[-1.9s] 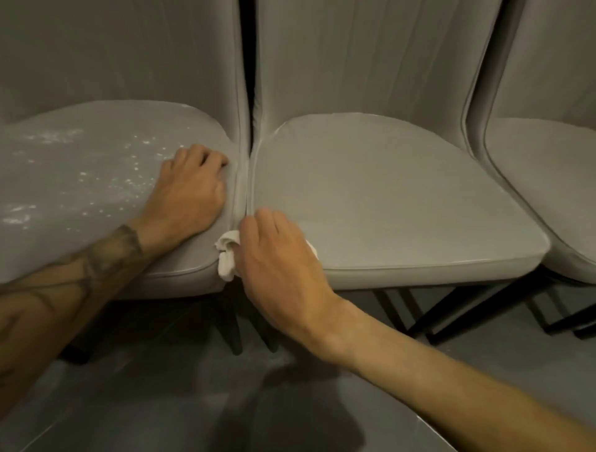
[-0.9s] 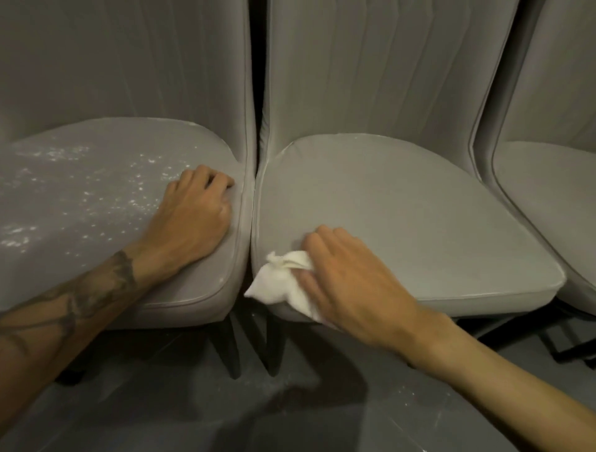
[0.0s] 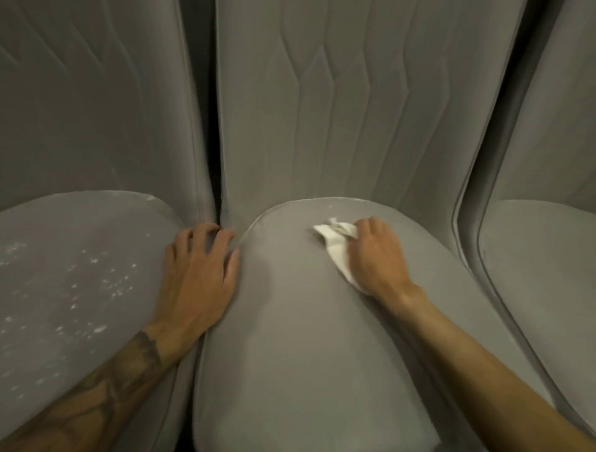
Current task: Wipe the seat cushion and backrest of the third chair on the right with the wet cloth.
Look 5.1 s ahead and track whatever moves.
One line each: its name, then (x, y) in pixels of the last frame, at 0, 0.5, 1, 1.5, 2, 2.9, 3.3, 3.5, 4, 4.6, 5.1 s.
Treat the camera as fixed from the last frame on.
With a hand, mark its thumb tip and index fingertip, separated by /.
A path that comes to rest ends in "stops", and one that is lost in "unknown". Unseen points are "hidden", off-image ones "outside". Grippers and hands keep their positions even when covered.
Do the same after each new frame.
white wet cloth: (343, 249) (378, 224) (359, 210) (331, 204) (312, 211) (281, 213) (264, 220) (262, 228) (255, 228) (240, 252) (235, 246)
left hand: (233, 253)/(227, 240) (228, 255)/(223, 239) (229, 257)/(224, 237) (227, 258)/(225, 239) (225, 258)/(223, 239) (221, 258)/(223, 240) (222, 260)/(224, 239) (221, 260)/(224, 239) (218, 262)/(225, 239) (196, 269)/(211, 252) (197, 263)/(213, 242)
right hand: (356, 238)/(360, 234) (404, 236)/(402, 231) (364, 196)/(358, 205) (331, 190)/(325, 204) (318, 205)/(315, 198) (279, 207)/(280, 214) (257, 217)/(258, 229) (266, 230)/(260, 226) (267, 223)/(261, 227) (250, 249)/(248, 242) (249, 240)/(251, 237)

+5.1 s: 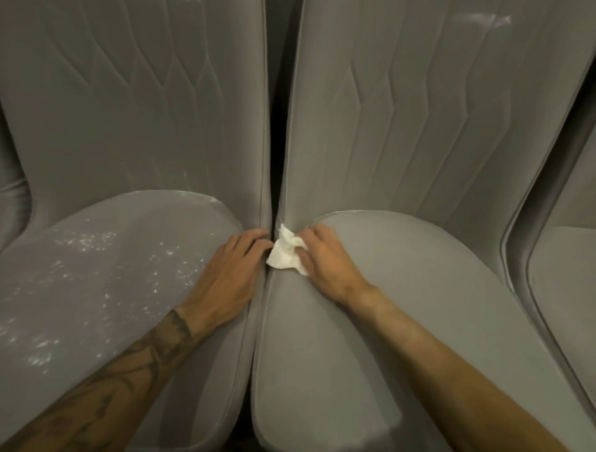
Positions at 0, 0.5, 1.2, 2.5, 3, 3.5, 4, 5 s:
white wet cloth: (289, 252) (326, 224) (453, 132) outside outside outside (512, 72) (450, 210)
left hand: (255, 264)/(269, 246) (286, 224)/(288, 209) (332, 66)/(313, 18) (328, 67)/(314, 17) (328, 66)/(315, 17) (328, 66)/(316, 18) (327, 65)/(314, 17) (315, 139)/(304, 100)
right hand: (302, 247)/(303, 244) (340, 220)/(341, 217) (473, 141)/(474, 119) outside outside outside (533, 65)/(550, 62) (461, 210)/(459, 201)

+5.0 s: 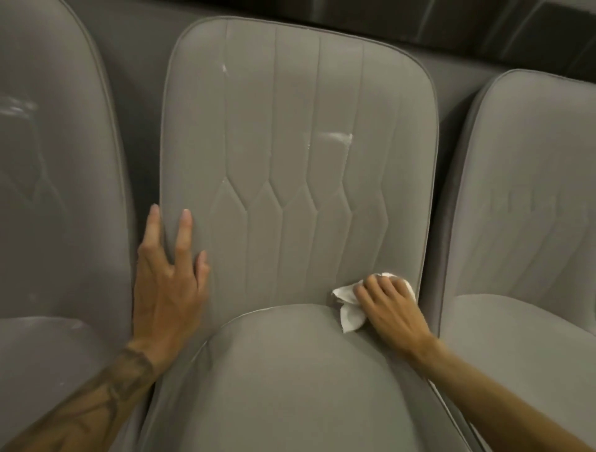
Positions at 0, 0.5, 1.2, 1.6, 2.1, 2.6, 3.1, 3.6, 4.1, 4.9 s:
white wet cloth: (359, 299) (350, 293) (358, 188) (350, 153) (367, 74) (348, 94) (346, 90) (326, 167) (318, 193) (316, 217)
right hand: (369, 299)/(365, 289) (360, 289)/(357, 280) (373, 185)/(381, 179) (358, 151)/(370, 141) (374, 75)/(387, 67) (353, 93)/(369, 95) (354, 97)/(366, 93) (335, 165)/(346, 163) (325, 193)/(336, 185) (324, 217)/(334, 210)

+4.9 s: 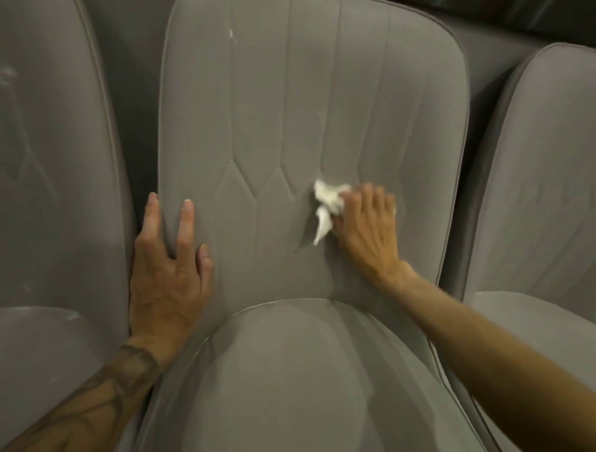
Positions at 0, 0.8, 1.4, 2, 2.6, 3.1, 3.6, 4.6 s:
white wet cloth: (329, 206) (308, 255) (339, 118) (337, 82) (317, 90) (317, 109) (333, 112) (302, 156)
right hand: (336, 206)/(348, 198) (321, 245)/(326, 235) (357, 109)/(381, 105) (343, 79)/(360, 81) (327, 106)/(328, 93) (328, 112)/(313, 99) (331, 112)/(347, 92) (301, 151)/(307, 136)

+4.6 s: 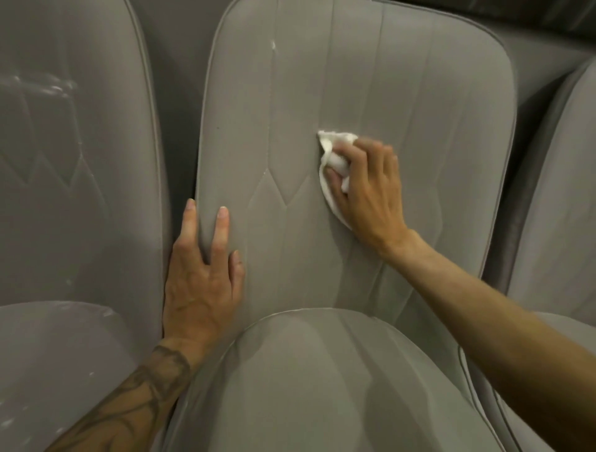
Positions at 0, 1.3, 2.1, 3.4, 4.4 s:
white wet cloth: (335, 166) (317, 227) (325, 217) (298, 67) (237, 155)
right hand: (335, 160)/(341, 146) (311, 229)/(316, 210) (323, 210)/(331, 193) (299, 48)/(315, 44) (230, 144)/(243, 133)

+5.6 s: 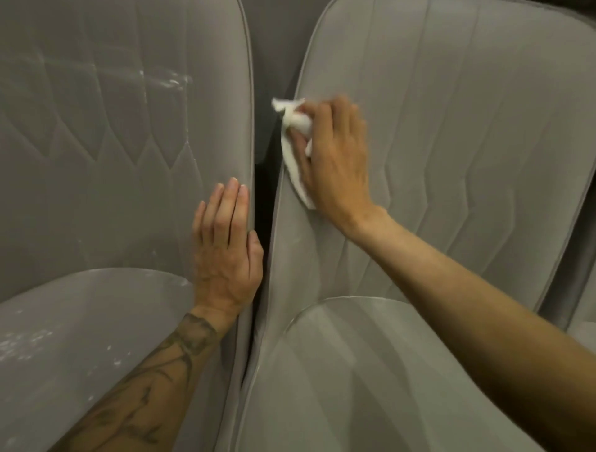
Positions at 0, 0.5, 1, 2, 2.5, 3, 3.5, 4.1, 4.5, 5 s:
white wet cloth: (295, 140) (289, 207) (281, 232) (343, 120) (291, 219) (424, 356) (408, 313) (380, 315) (388, 317) (336, 321)
left hand: (248, 232)/(238, 187) (245, 232)/(237, 187) (241, 231)/(237, 188) (243, 230)/(237, 189) (242, 228)/(236, 190) (244, 231)/(237, 189) (244, 230)/(236, 189) (256, 373)/(246, 362) (254, 373)/(245, 375) (249, 378)/(245, 378)
right hand: (296, 124)/(305, 116) (295, 196)/(303, 186) (282, 221)/(291, 210) (351, 99)/(364, 95) (297, 211)/(303, 202) (445, 337)/(447, 331) (394, 301)/(398, 303) (367, 304)/(367, 298) (363, 297)/(364, 291) (324, 302)/(330, 299)

